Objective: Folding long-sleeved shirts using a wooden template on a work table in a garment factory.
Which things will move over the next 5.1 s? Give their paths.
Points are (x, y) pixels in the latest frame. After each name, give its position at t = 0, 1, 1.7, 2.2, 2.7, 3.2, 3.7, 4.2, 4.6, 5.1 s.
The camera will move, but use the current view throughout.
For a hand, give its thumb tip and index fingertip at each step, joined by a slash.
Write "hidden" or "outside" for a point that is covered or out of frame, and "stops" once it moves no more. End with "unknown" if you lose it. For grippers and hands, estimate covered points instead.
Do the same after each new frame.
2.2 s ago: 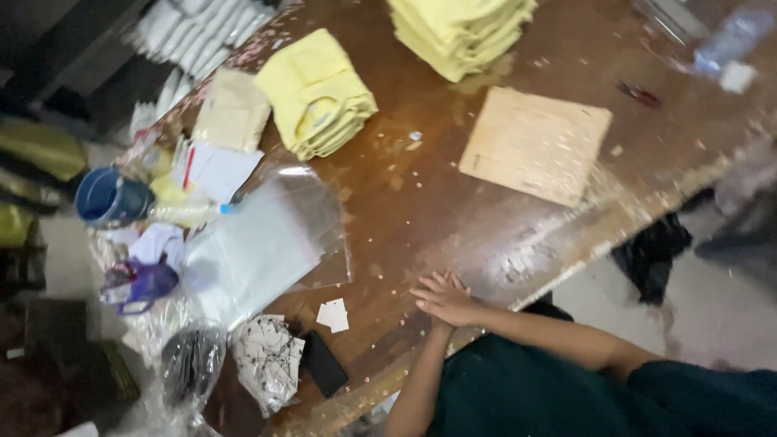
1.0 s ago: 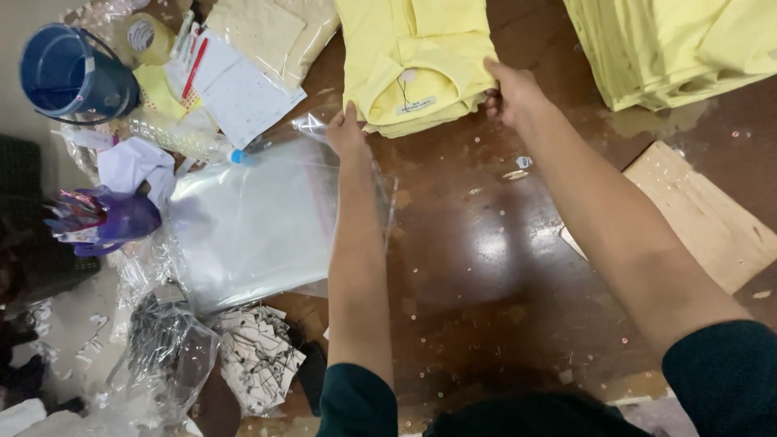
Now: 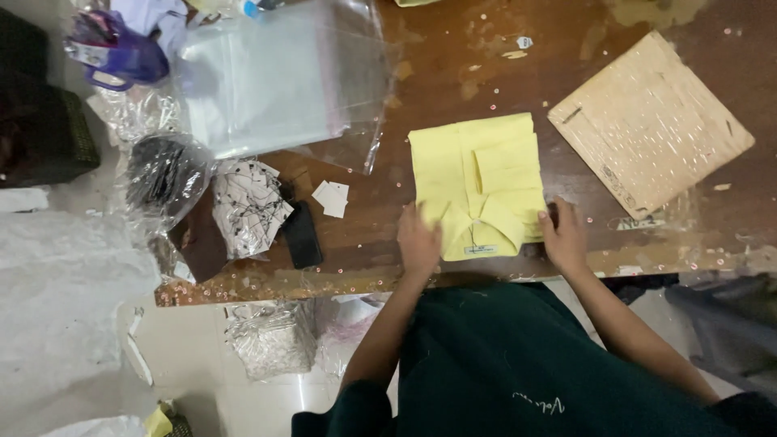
folded yellow collared shirt: (477, 185) (478, 181) (478, 183) (476, 201) (489, 213) (491, 214) (492, 212) (494, 210) stops
small red-handled thread snips: outside outside outside outside outside outside outside outside outside (733, 157)
left hand: (440, 220)/(422, 202) (476, 227)/(467, 199) (475, 229)/(465, 201) (499, 260)/(477, 229) (486, 254)/(486, 247) (474, 247)/(476, 230) (480, 230)/(475, 221) (484, 223)/(485, 222) (492, 220)/(495, 224) (481, 229)/(483, 228)
right hand: (540, 213)/(554, 198) (474, 220)/(482, 193) (473, 221)/(483, 195) (482, 229)/(481, 205) (491, 232)/(498, 224) (485, 225)/(486, 219) (487, 214)/(491, 213) (539, 208)/(541, 203) outside (731, 166)/(724, 163)

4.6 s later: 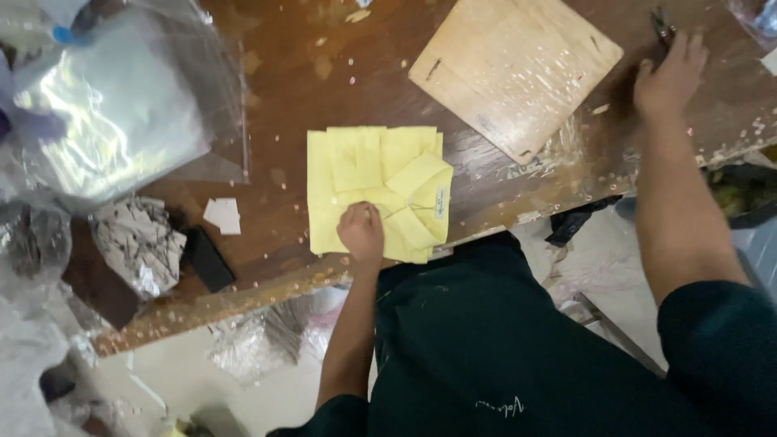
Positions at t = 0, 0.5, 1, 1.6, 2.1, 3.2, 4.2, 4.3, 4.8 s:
folded yellow collared shirt: (378, 192) (367, 196) (357, 199) (356, 198) (349, 202) (355, 196) (360, 196) (364, 196) (272, 207)
small red-handled thread snips: (663, 30) (590, 81) (386, 198) (369, 214) (366, 214) (371, 203) (454, 192) (470, 192) (557, 130)
left hand: (367, 206)/(371, 208) (360, 217)/(362, 215) (365, 213)/(359, 211) (362, 211)/(361, 207) (349, 212)/(350, 202) (346, 212)/(353, 197) (422, 238)/(427, 206) (421, 235)/(429, 207) (323, 222)/(313, 203)
right hand: (649, 63)/(682, 32) (592, 92)/(586, 90) (389, 206)/(388, 200) (366, 215)/(378, 220) (361, 220)/(370, 219) (369, 206)/(375, 217) (453, 198)/(451, 205) (468, 193)/(466, 196) (557, 148)/(569, 154)

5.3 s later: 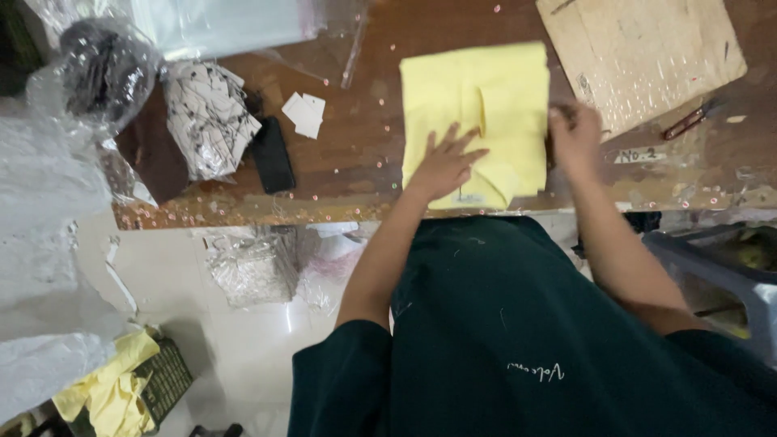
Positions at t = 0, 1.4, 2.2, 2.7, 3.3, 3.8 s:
folded yellow collared shirt: (475, 125) outside outside stops
left hand: (470, 172)/(488, 153) outside (480, 141)/(473, 112) (535, 170)/(537, 136) (558, 263)/(591, 258) (533, 370)/(550, 384)
right hand: (545, 109)/(557, 99) outside (610, 120)/(652, 100) (707, 104)/(734, 90) (561, 269)/(590, 265) (546, 378)/(558, 381)

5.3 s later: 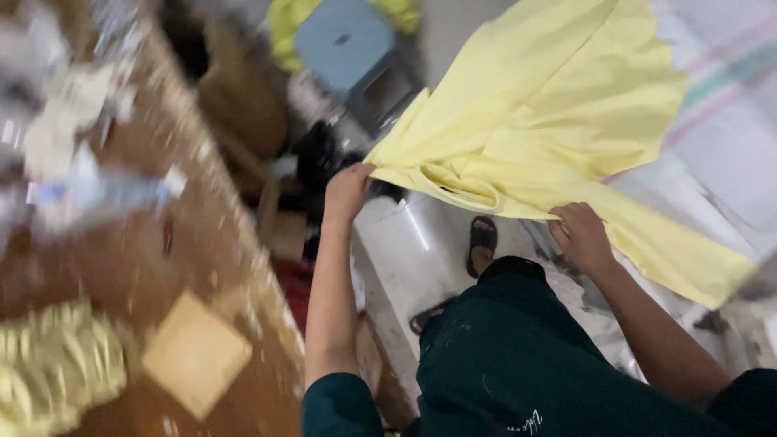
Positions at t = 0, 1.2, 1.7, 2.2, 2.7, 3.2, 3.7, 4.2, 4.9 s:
wooden folding board: (197, 353) (197, 353) (197, 353) (197, 353) (197, 353) (197, 353) (151, 323) (207, 398) outside
yellow long-sleeved shirt: (546, 121) (294, 293) (213, 399) (245, 396) (257, 384) (256, 382) (255, 376) (261, 392) (267, 370)
left hand: (371, 178)/(376, 173) (272, 428)/(286, 420) outside outside outside outside (240, 395)/(223, 402) outside outside
right hand: (548, 223)/(549, 215) (303, 206)/(305, 202) outside (234, 416)/(214, 414) (192, 405)/(178, 395) (168, 304)/(167, 306) (145, 303)/(153, 289) unknown

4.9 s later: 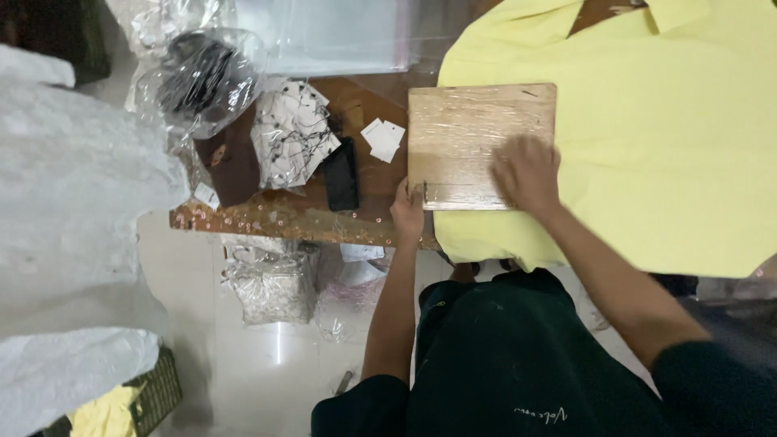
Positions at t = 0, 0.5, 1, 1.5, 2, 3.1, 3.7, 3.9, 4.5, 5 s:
wooden folding board: (482, 147) (480, 146) (468, 134) stops
yellow long-sleeved shirt: (607, 152) (607, 152) (607, 152) (619, 183) (629, 167) (644, 130) (635, 138) (645, 128) (653, 114) (640, 125)
left hand: (419, 188)/(408, 175) (419, 189)/(404, 173) (470, 266)/(457, 248) (488, 309)/(479, 296) (500, 213)/(494, 208) (575, 218)/(574, 190) (580, 220)/(579, 191) (564, 225)/(549, 210) (602, 231)/(592, 215) (524, 195)/(523, 179)
right hand: (502, 166)/(505, 148) (512, 220)/(515, 195) (687, 290)/(669, 284) (689, 285)/(670, 268) (750, 238)/(746, 236) (621, 222)/(638, 187) (764, 225)/outside (766, 220)/outside (592, 253)/(612, 213) outside/(770, 5)

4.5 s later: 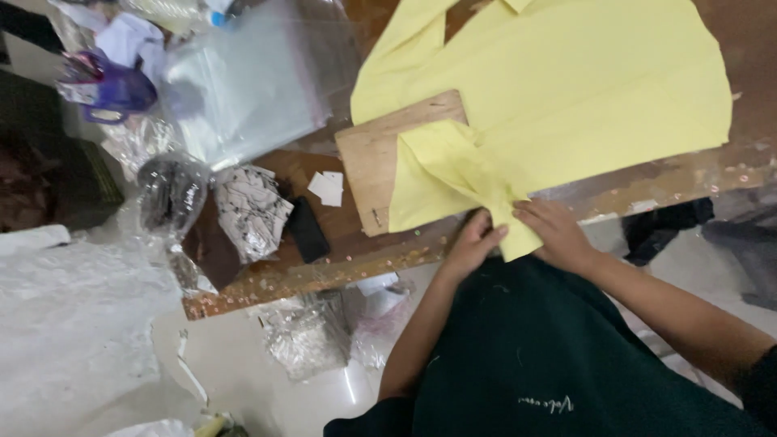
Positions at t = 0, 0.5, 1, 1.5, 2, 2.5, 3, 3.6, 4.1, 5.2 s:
yellow long-sleeved shirt: (534, 97) (538, 105) (548, 87) (546, 77) (532, 69) (539, 82) (536, 114) (538, 134) (545, 131) (531, 114)
left hand: (506, 223)/(500, 209) (443, 208)/(440, 194) (431, 189)/(427, 181) (486, 153)/(474, 123) (442, 168)/(423, 140) (396, 59)/(372, 46) (389, 157)/(388, 152) (380, 170)/(386, 165) (408, 120)/(383, 113) (407, 116)/(378, 107)
right hand: (515, 241)/(514, 203) outside (678, 79)/(660, 52) (475, 147)/(466, 126) (510, 91)/(506, 66) outside (663, 72)/(646, 57) (650, 110)/(644, 95) (506, 82)/(517, 51) outside

